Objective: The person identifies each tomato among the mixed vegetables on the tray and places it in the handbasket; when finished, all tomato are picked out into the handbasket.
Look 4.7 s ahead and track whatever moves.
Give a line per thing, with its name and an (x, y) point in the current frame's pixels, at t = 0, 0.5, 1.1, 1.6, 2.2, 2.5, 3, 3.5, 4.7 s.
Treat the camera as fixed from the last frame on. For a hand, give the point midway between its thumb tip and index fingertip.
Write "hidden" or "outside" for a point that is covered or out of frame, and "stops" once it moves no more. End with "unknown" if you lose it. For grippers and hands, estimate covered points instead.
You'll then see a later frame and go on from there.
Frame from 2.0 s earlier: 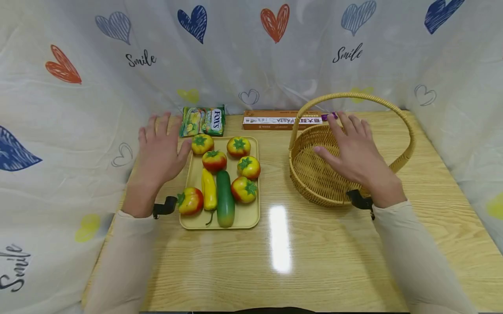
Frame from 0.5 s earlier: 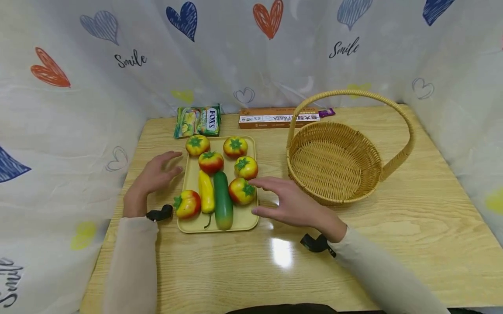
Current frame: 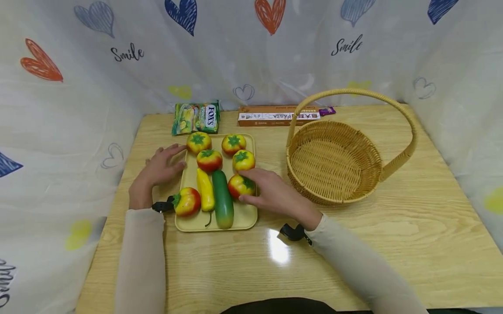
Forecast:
red and yellow tomato: (241, 187) (241, 186) (240, 181) (286, 158) (304, 163) (303, 167) (297, 170) stops
right hand: (237, 185) (238, 185) (238, 182) (287, 159) (306, 161) (305, 163) (299, 157) (261, 154) (235, 160)

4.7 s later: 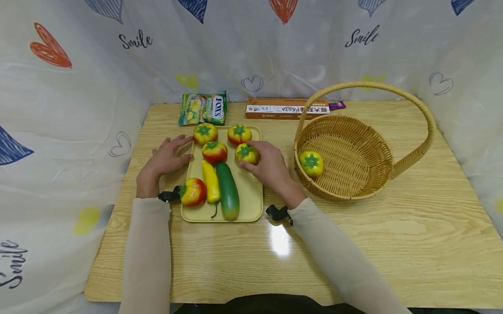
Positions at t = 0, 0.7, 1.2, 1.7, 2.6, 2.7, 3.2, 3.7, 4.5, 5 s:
red and yellow tomato: (247, 154) (259, 160) (319, 168) (336, 179) (320, 174) stops
right hand: (241, 153) (260, 158) (320, 167) (337, 177) (321, 166) (320, 164) (279, 149) (243, 132) (237, 134) (243, 142)

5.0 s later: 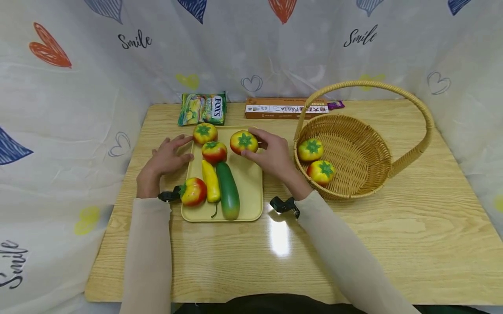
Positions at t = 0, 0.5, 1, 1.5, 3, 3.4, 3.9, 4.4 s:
red and yellow tomato: (244, 143) (293, 162) (351, 174) (334, 178) (323, 174) stops
right hand: (243, 141) (295, 161) (352, 172) (333, 176) (256, 143) (228, 136) (212, 143) (218, 148)

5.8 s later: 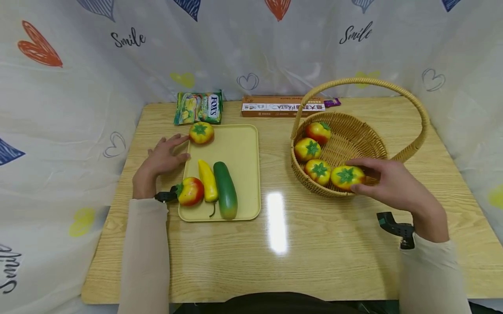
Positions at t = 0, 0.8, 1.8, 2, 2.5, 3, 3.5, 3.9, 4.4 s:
red and yellow tomato: (347, 177) (326, 178) stops
red and yellow tomato: (201, 133) (201, 133) (201, 133) (201, 133) (201, 133) (201, 131) (250, 164) (342, 167) (351, 177)
right hand: (346, 177) (325, 171) (223, 136) (209, 133) (197, 128) (200, 129) (253, 161) (342, 168) (351, 176)

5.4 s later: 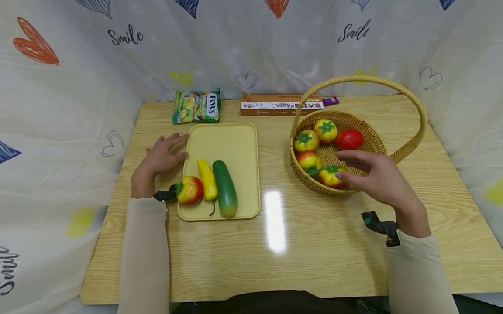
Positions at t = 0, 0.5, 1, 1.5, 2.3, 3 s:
red and yellow tomato: (189, 190) (189, 190) (189, 190) (188, 188) (211, 178) (320, 144)
right hand: (333, 167) (270, 171) (205, 190) (182, 192) (205, 178) (321, 146)

